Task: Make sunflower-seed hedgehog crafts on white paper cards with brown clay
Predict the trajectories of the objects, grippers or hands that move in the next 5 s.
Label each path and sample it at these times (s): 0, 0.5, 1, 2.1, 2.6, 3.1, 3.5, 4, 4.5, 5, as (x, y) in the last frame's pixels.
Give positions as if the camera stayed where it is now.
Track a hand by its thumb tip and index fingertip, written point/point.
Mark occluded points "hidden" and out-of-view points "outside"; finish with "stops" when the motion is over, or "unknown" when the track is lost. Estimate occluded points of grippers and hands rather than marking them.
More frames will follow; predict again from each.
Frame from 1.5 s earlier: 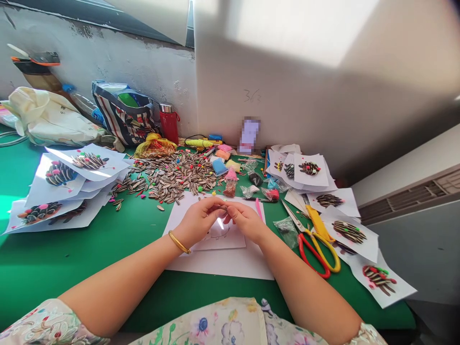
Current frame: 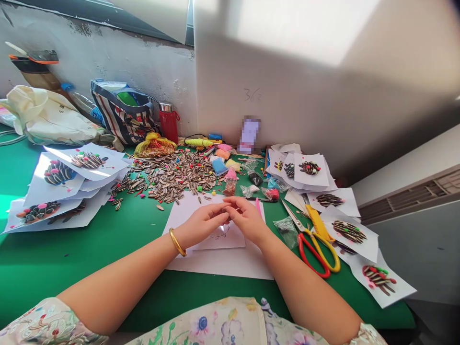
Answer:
left hand: (231, 214)/(237, 215) (228, 208)/(231, 216) (228, 209)/(232, 216) (230, 213)/(232, 217) (228, 210)/(235, 217) (228, 208)/(232, 218) (230, 211)/(235, 216) (232, 223)/(237, 217) (230, 214)/(231, 209) (227, 207)/(233, 209)
right hand: (225, 208)/(222, 202) (224, 211)/(220, 203) (222, 214)/(220, 205) (232, 204)/(221, 201) (225, 217)/(219, 203) (222, 214)/(218, 204) (225, 211)/(218, 206) (226, 211)/(218, 209) (236, 200)/(221, 198) (230, 209)/(216, 201)

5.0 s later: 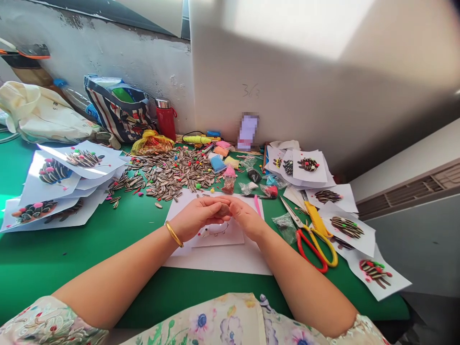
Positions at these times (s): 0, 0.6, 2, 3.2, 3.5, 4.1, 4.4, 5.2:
brown clay piece: (225, 208) (224, 208) (225, 207) (223, 204) (224, 204) (220, 202) (217, 199) (210, 193)
left hand: (225, 204)/(231, 206) (225, 205)/(229, 202) (227, 207)/(231, 203) (224, 201)/(222, 187) (221, 198)/(225, 188) (224, 205)/(226, 200) (217, 196)/(219, 200) (211, 188)/(207, 198)
right hand: (228, 206)/(215, 199) (220, 212)/(221, 192) (227, 205)/(218, 195) (221, 211)/(218, 196) (223, 206)/(221, 202) (220, 208)/(217, 208) (223, 213)/(221, 206) (232, 223)/(225, 209)

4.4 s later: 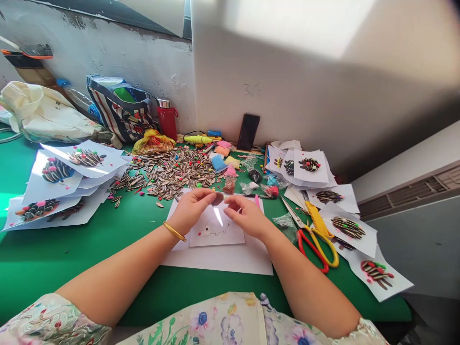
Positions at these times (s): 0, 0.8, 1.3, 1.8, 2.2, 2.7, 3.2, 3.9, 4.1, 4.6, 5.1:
brown clay piece: (218, 198) (211, 192) (208, 191) (212, 194) (214, 195) (222, 200) (225, 208) stops
left hand: (218, 195)/(219, 200) (212, 187)/(208, 197) (209, 185)/(207, 195) (213, 188)/(213, 194) (215, 191)/(217, 191) (220, 199)/(223, 198) (224, 203)/(225, 205) (227, 209)/(229, 205) (226, 208)/(229, 204) (226, 210)/(229, 204) (225, 208)/(226, 209)
right hand: (223, 212)/(221, 206) (233, 222)/(225, 208) (233, 217)/(227, 202) (232, 212)/(227, 201) (237, 203)/(236, 205) (220, 208)/(217, 205) (225, 214)/(221, 211) (226, 213)/(221, 209) (223, 212)/(222, 213) stops

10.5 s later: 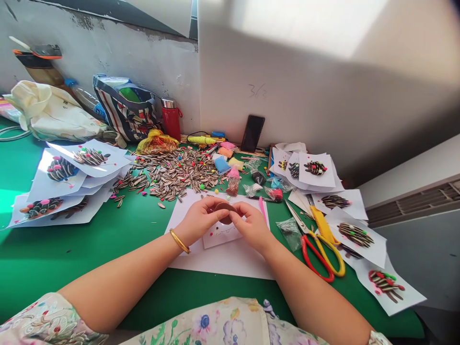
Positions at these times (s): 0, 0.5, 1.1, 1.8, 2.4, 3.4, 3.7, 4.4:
left hand: (232, 211)/(228, 209) (228, 206)/(226, 209) (234, 217)/(228, 210) (231, 213)/(226, 214) (225, 203)/(222, 206) (226, 210)/(225, 209) (228, 211)/(227, 208) (230, 212)/(228, 208)
right hand: (228, 213)/(226, 215) (228, 214)/(228, 216) (234, 207)/(234, 216) (234, 206)/(232, 206) (234, 218)/(231, 194) (225, 214)/(226, 214) stops

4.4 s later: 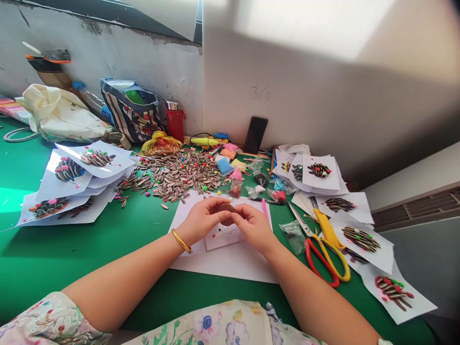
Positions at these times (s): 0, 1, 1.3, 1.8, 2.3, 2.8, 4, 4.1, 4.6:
brown clay piece: (226, 213) (231, 215) (230, 212) (236, 210) (231, 213) (230, 217) (230, 215) (228, 214) (234, 208)
left hand: (233, 214)/(230, 209) (233, 215)/(228, 215) (232, 211)/(228, 211) (234, 214)/(230, 210) (230, 210)/(227, 212) (229, 208)/(228, 210) (229, 209)/(231, 204) (227, 206)/(229, 203) (235, 209)/(230, 207)
right hand: (230, 214)/(228, 216) (233, 211)/(232, 212) (231, 212)/(230, 209) (236, 208)/(233, 207) (235, 209)/(231, 206) (233, 214)/(230, 212) (235, 212)/(232, 211) (233, 213)/(231, 212) (242, 214)/(236, 206)

